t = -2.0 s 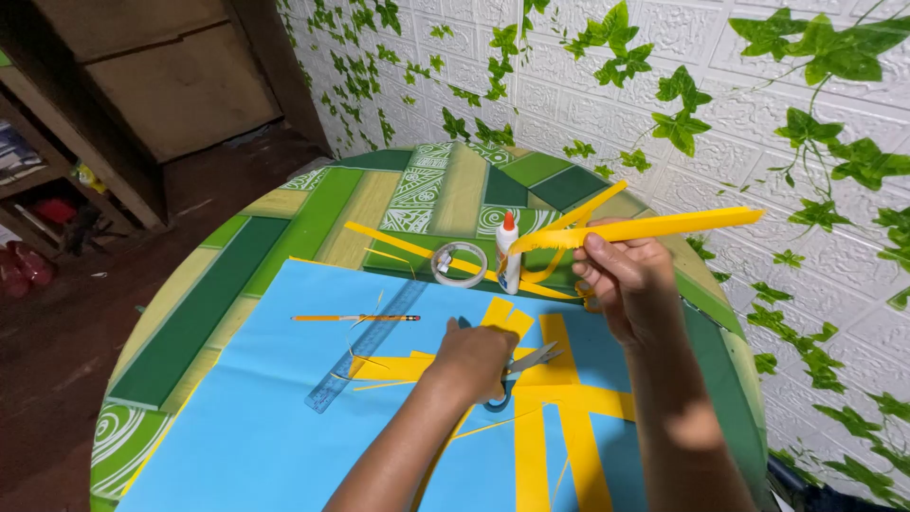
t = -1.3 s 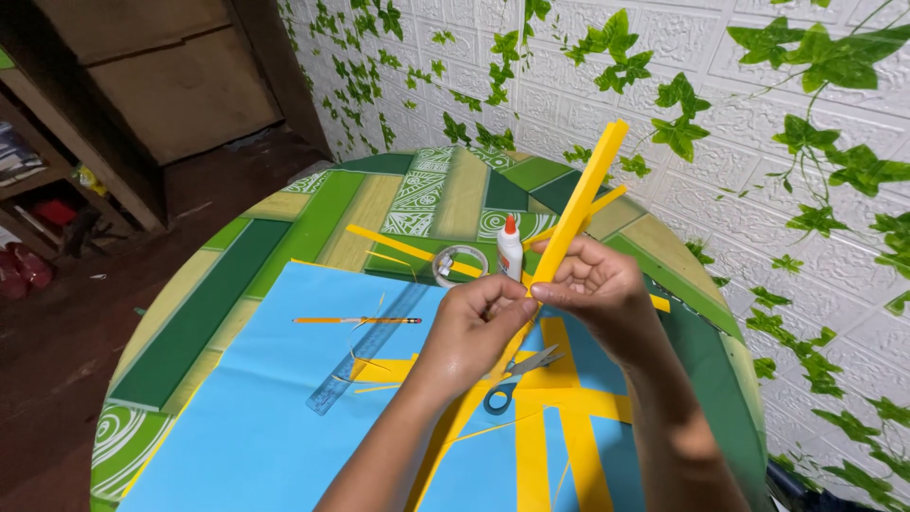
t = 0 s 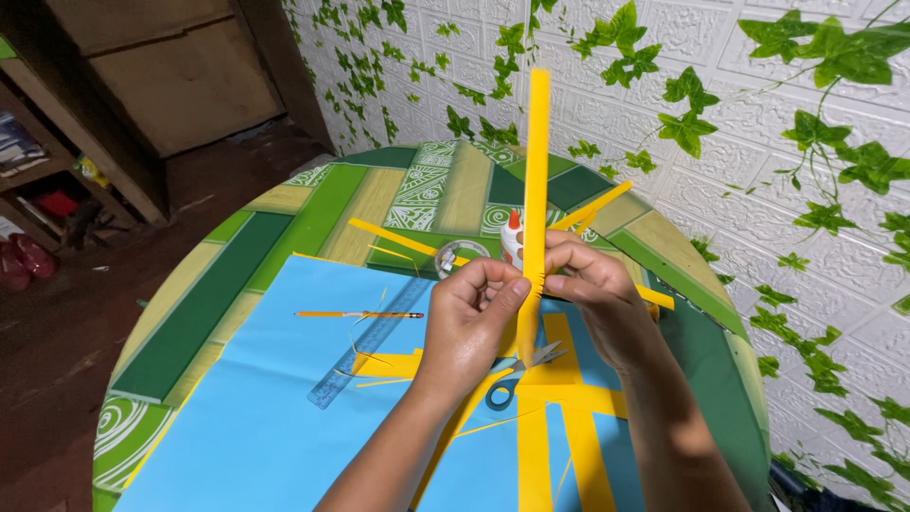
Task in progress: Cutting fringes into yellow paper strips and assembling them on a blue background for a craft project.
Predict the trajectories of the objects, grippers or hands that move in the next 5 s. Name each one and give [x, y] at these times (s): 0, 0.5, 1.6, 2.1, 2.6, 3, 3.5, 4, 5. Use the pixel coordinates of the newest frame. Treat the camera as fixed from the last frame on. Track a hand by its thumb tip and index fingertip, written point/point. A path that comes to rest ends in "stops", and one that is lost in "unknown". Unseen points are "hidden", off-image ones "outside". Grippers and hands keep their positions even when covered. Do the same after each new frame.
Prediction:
fringed yellow paper strip: [535, 259] [535, 258] [532, 265] [528, 265] [532, 264] [522, 268] [521, 270] [559, 255] [601, 239]
left hand: [527, 279]/[526, 281] [522, 281]/[524, 283] [520, 273]/[525, 285] [517, 270]/[522, 283] [524, 278]/[527, 295] [513, 272]/[518, 291] [509, 267]/[517, 287] [535, 298]/[529, 315] [484, 379]/[496, 375]
right hand: [543, 274]/[539, 282] [528, 284]/[532, 291] [517, 297]/[534, 290] [542, 263]/[538, 290] [543, 256]/[546, 282] [523, 283]/[535, 297] [527, 280]/[536, 295] [558, 259]/[544, 242] [604, 236]/[600, 227]

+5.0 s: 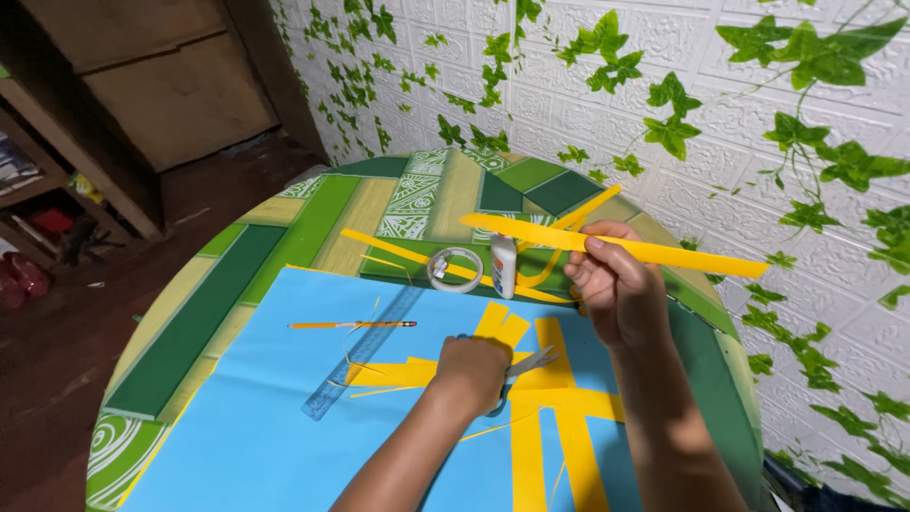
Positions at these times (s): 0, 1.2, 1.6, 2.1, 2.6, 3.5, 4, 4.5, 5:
fringed yellow paper strip: [590, 243] [622, 233] [617, 239] [607, 255] [590, 260] stops
teal-handled scissors: [515, 370] [542, 317] [554, 312] [554, 310] [548, 304] stops
left hand: [480, 385]/[492, 381] [544, 361]/[541, 321] [581, 362]/[554, 327] [566, 360]/[564, 298] [555, 352]/[560, 291] [545, 348]/[557, 316] [548, 347]/[557, 314] [551, 352]/[556, 316] [549, 355]/[556, 321]
right hand: [593, 241]/[589, 232] [620, 234]/[624, 222] [613, 243]/[619, 231] [592, 256]/[602, 243] [574, 259]/[582, 244] stops

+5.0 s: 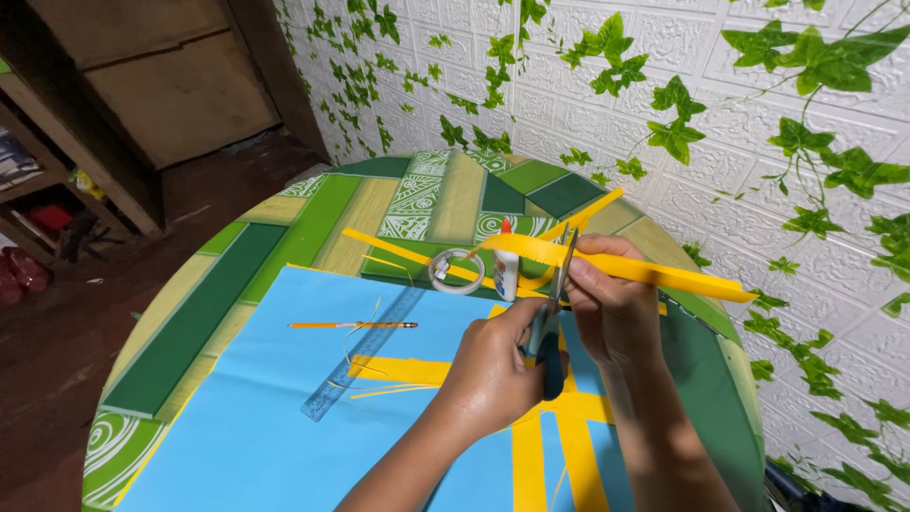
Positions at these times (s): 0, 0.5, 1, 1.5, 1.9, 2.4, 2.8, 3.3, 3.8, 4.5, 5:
left hand: [553, 359]/[560, 325] [550, 358]/[562, 328] [545, 360]/[562, 323] [546, 359]/[553, 330] [548, 362]/[550, 341] [539, 360]/[550, 333] [548, 365]/[542, 348] [545, 364]/[549, 339] [534, 360]/[546, 340] [546, 364]/[546, 344] [544, 365]/[552, 332]

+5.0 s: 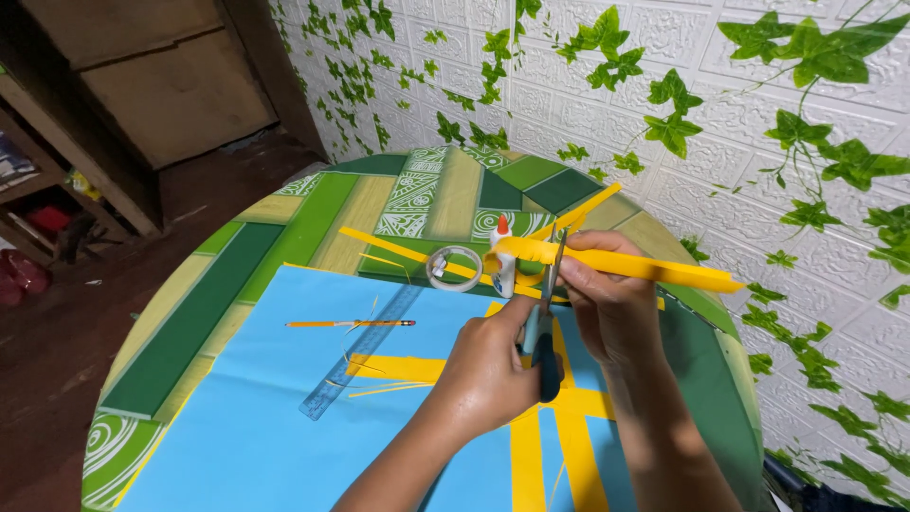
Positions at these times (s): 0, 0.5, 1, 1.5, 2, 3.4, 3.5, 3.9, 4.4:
left hand: [542, 361]/[549, 328] [541, 360]/[539, 341] [541, 362]/[538, 343] [540, 361]/[543, 342] [540, 361]/[540, 345] [539, 366]/[529, 352] stops

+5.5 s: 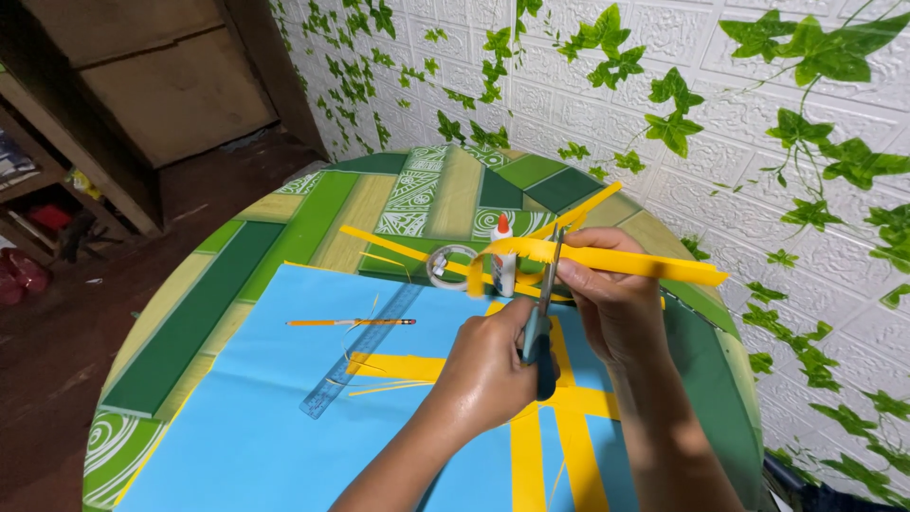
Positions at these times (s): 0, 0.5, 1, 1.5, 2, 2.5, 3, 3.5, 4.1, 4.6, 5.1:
fringed yellow paper strip: [566, 255] [565, 254] [565, 254] [564, 254] [563, 254] [562, 253] [562, 254] [564, 252] [595, 242] [598, 252] [597, 265]
teal-handled scissors: [543, 304] [543, 303] [543, 304] [543, 304] [543, 304] [542, 303] [540, 304] [544, 312] [540, 409] [551, 430] [550, 441]
left hand: [537, 357]/[524, 349] [535, 357]/[524, 349] [534, 358]/[524, 349] [535, 362]/[522, 348] [535, 360]/[526, 347] [534, 361]/[523, 349] [535, 363]/[521, 349] [550, 366]/[528, 358] [512, 428]/[521, 402] [530, 466]/[524, 425] [535, 279]/[533, 289]
right hand: [562, 266]/[573, 241] [563, 265]/[576, 241] [563, 265]/[575, 240] [565, 265]/[576, 242] [563, 265]/[575, 241] [562, 265]/[575, 242] [562, 264]/[576, 241] [566, 262]/[584, 236] [618, 229]/[604, 220] [609, 233]/[625, 235] [682, 229]/[620, 237]

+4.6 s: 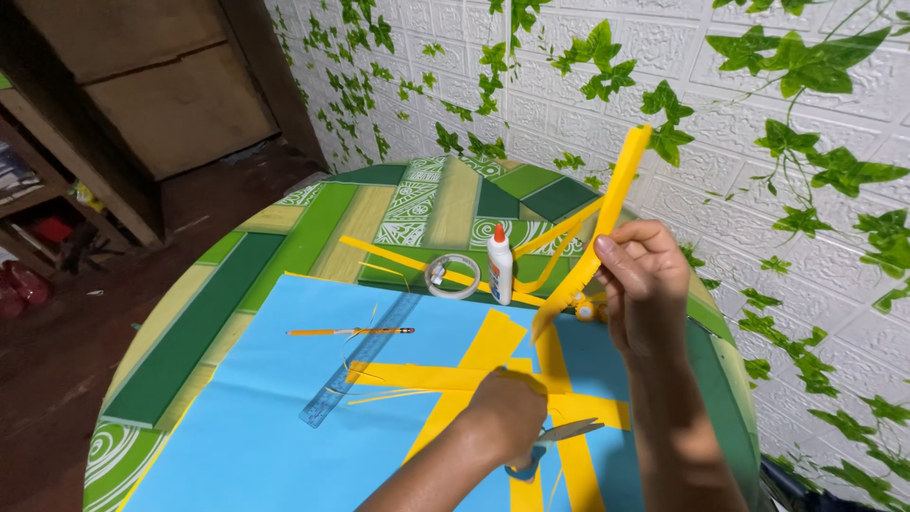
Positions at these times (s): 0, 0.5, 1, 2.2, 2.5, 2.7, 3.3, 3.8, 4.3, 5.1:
fringed yellow paper strip: [590, 260] [589, 273] [552, 275] [544, 279] stops
left hand: [527, 474]/[522, 432] [528, 286]/[527, 296] [547, 291]/[549, 295] [535, 278]/[538, 296] [533, 276]/[534, 291] [532, 278]/[533, 292] [537, 280]/[536, 302] [526, 268]/[528, 295] [529, 270]/[533, 298] [523, 264]/[532, 294]
right hand: [601, 241]/[616, 244] [670, 237]/[612, 245] [594, 270]/[570, 256] [551, 267]/[551, 285] [580, 242]/[547, 281] [551, 270]/[551, 293] [555, 260]/[552, 289] [544, 262]/[545, 295] [558, 253]/[532, 288] [546, 256]/[528, 290]

